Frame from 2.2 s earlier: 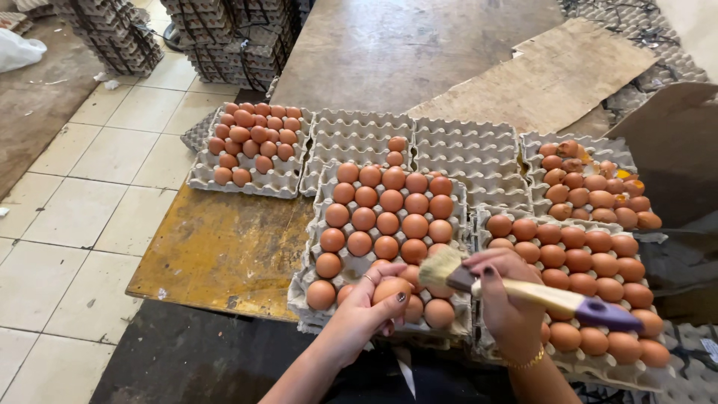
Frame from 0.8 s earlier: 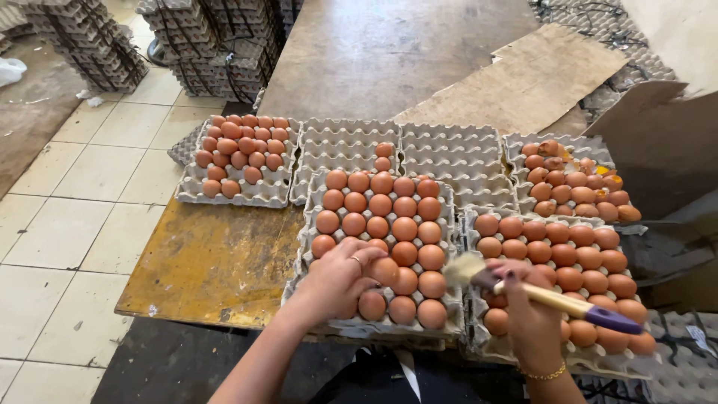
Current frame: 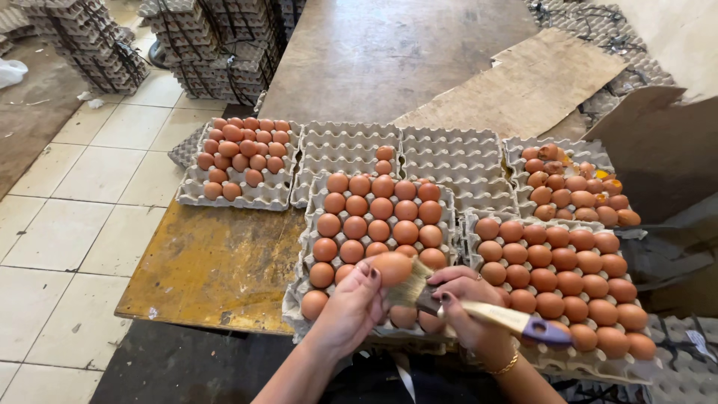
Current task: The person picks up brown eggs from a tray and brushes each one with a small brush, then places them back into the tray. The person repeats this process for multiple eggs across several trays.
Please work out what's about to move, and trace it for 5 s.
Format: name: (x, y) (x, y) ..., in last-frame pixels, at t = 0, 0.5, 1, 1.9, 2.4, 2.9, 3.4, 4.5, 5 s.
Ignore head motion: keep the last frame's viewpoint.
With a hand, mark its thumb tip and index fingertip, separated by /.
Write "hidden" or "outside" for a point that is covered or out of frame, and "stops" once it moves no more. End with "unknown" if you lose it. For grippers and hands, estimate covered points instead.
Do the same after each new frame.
paintbrush with purple-tipped wooden handle: (477, 311) (482, 316) (501, 298) (533, 293) (489, 287) (478, 255) (478, 244) (512, 309) (533, 294)
brown egg: (389, 268) (389, 277) (396, 285) (379, 277) (385, 275) (389, 300) (397, 302) (383, 281) (371, 269)
left hand: (377, 269)/(392, 260) (374, 276)/(397, 271) (378, 279)/(414, 284) (370, 273)/(379, 262) (390, 283)/(403, 276) (384, 289)/(379, 243) (423, 327)/(388, 249) (367, 269)/(376, 265) (371, 272)/(366, 254)
right hand: (445, 291)/(437, 299) (445, 294)/(438, 299) (464, 271)/(455, 278) (502, 265)/(481, 275) (455, 270)/(439, 287) (449, 245)/(437, 259) (446, 238)/(438, 252) (473, 277)/(464, 281) (499, 265)/(484, 276)

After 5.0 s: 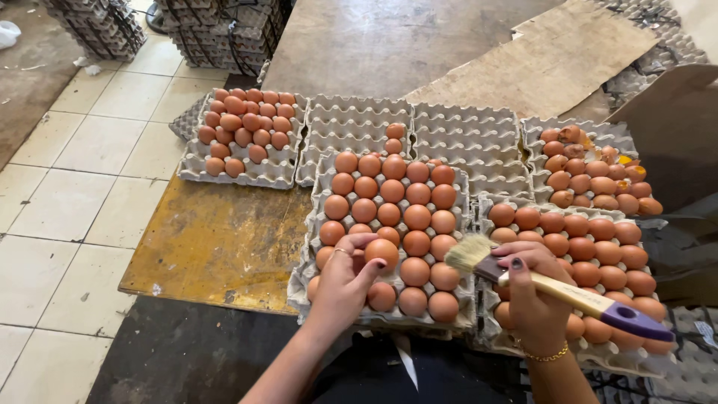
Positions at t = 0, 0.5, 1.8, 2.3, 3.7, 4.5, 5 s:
paintbrush with purple-tipped wooden handle: (554, 288) (545, 288) (541, 239) (515, 282) (511, 302) (523, 295) (570, 323)
brown egg: (414, 272) (414, 272) (421, 280) (407, 268) (401, 278) (393, 270) (407, 279)
left hand: (381, 257)/(375, 238) (395, 277)/(420, 267) (399, 285)/(425, 257) (403, 284)/(413, 243) (385, 271)/(418, 269) (368, 257)/(416, 262) (381, 250)/(418, 268)
right hand: (520, 256)/(501, 267) (514, 258)/(498, 267) (508, 223)/(485, 249) (479, 256)/(460, 269) (468, 272)/(460, 282) (490, 262)/(478, 266) (521, 305)/(492, 307)

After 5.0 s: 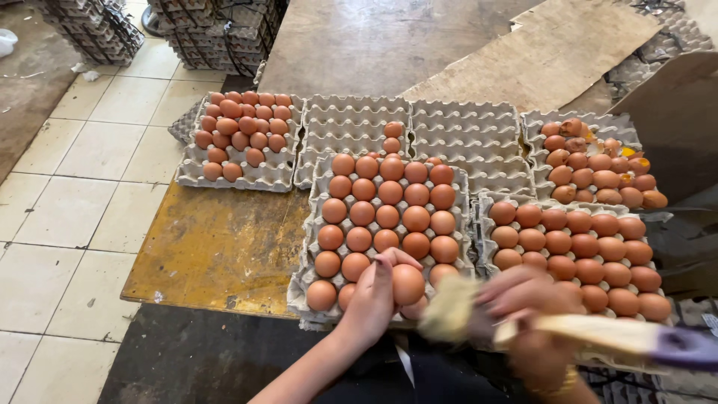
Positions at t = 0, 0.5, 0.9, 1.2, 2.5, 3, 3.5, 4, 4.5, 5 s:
paintbrush with purple-tipped wooden handle: (572, 329) (487, 345) (525, 292) (579, 303) (525, 250) (429, 276) (489, 253) (512, 306) (574, 276) (568, 277)
brown egg: (406, 284) (410, 269) (415, 280) (416, 276) stops
brown egg: (443, 275) (443, 275) (443, 275) (443, 275) (443, 275) (443, 275) (443, 275) (443, 275) (447, 277) (462, 280)
left hand: (378, 256)/(418, 272) (393, 254)/(421, 261) (408, 269)/(419, 261) (425, 291)/(435, 260) (299, 279)/(309, 262) (302, 278)/(309, 263) (296, 277)/(306, 262) (379, 268)/(371, 247) (442, 288)/(450, 274) (454, 291)/(459, 249)
right hand: (521, 311)/(492, 312) (448, 328)/(442, 316) (492, 271)/(480, 279) (556, 268)/(538, 280) (489, 243)/(502, 264) (420, 274)/(439, 275) (460, 246)/(473, 259) (473, 292)/(476, 297) (537, 251)/(524, 257) (529, 261)/(518, 272)

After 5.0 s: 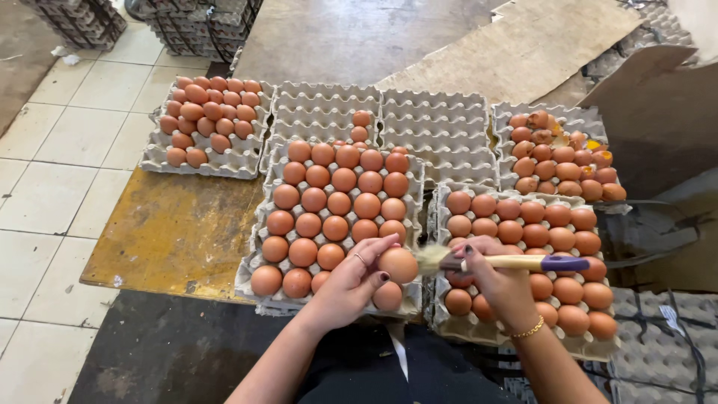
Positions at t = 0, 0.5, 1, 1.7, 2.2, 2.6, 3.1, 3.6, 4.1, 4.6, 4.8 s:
paintbrush with purple-tipped wooden handle: (501, 263) (516, 266) (498, 320) (523, 273) (527, 282) (536, 285) (506, 294) (505, 288) (514, 289) (494, 290) (509, 272)
brown egg: (387, 295) (387, 295) (387, 295) (387, 295) (387, 295) (389, 295) (398, 286) (392, 277) (396, 283) (400, 300) (398, 305)
left hand: (391, 275)/(398, 235) (384, 265)/(390, 240) (383, 258)/(409, 256) (386, 267)/(412, 267) (385, 281)/(389, 256) (388, 315)/(392, 278) (398, 301)/(402, 263) (384, 283)/(391, 265) (380, 279)/(408, 279) (384, 297)/(395, 268) (387, 307)/(389, 272)
right hand: (466, 247)/(457, 258) (486, 240)/(470, 247) (453, 295)/(446, 295) (503, 247)/(477, 257) (507, 256)/(490, 265) (512, 258)/(492, 263) (465, 273)/(453, 287) (468, 266)/(462, 281) (483, 261)/(468, 265) (468, 269)/(450, 281) (481, 250)/(465, 263)

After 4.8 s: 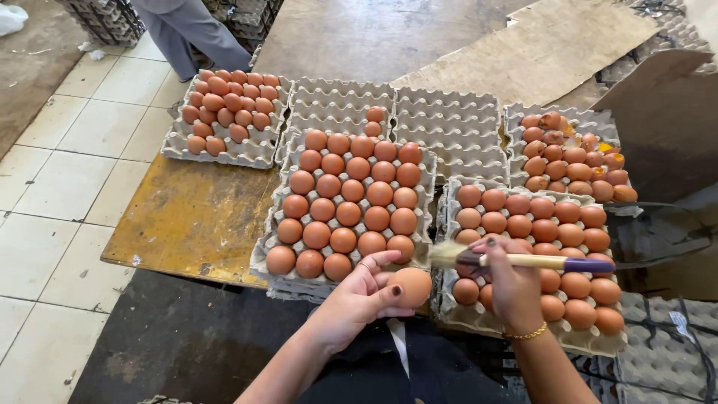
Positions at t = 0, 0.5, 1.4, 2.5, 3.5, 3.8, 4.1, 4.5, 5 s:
paintbrush with purple-tipped wooden handle: (519, 260) (544, 306) (504, 257) (489, 310) (533, 294) (536, 268) (498, 265) (500, 284) (527, 268)
brown egg: (409, 287) (404, 282) (406, 285) (398, 260) (400, 281) stops
brown egg: (365, 267) (365, 267) (365, 267) hidden (371, 273) (381, 272) (389, 270) (392, 264) (394, 259)
left hand: (399, 287)/(401, 256) (409, 296)/(407, 264) (407, 304)/(418, 260) (396, 270)/(395, 247) (367, 285)/(367, 262) (377, 286)/(376, 256) (383, 284)/(385, 241) (385, 274)/(392, 240) (385, 265)/(387, 240)
right hand: (493, 239)/(475, 251) (501, 281)/(488, 298) (465, 245)/(462, 268) (451, 288)/(441, 298) (508, 268)/(490, 279) (507, 245)/(487, 256) (463, 251)/(456, 266) (458, 264)/(450, 277) (496, 249)/(483, 256)

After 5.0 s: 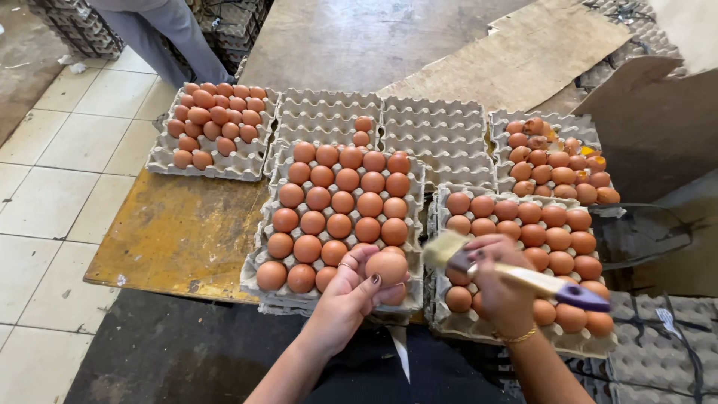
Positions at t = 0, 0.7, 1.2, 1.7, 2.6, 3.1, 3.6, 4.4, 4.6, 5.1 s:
paintbrush with purple-tipped wooden handle: (516, 274) (469, 341) (502, 319) (467, 325) (473, 316) (508, 292) (511, 290) (516, 271) (478, 285) (491, 293)
brown egg: (386, 269) (388, 269) (390, 278) (379, 270) (380, 274) (361, 283) (360, 285) hidden hidden hidden
brown egg: (326, 279) (326, 279) (326, 279) (326, 279) (326, 279) (328, 279) (329, 279) (382, 276) (375, 269) (399, 282)
left hand: (376, 276)/(378, 251) (378, 264)/(413, 262) (379, 277)/(387, 242) (370, 262)/(389, 252) (362, 263)/(396, 261) (366, 294)/(360, 276) (333, 294)/(327, 264) (382, 290)/(375, 240) (370, 278)/(375, 242) (397, 304)/(402, 255)
right hand: (485, 256)/(473, 263) (425, 320)/(419, 310) (465, 294)/(451, 292) (427, 305)/(424, 303) (433, 297)/(428, 295) (480, 266)/(468, 272) (484, 265)/(472, 272) (481, 251)/(458, 260) (437, 268)/(429, 284) (450, 271)/(439, 275)

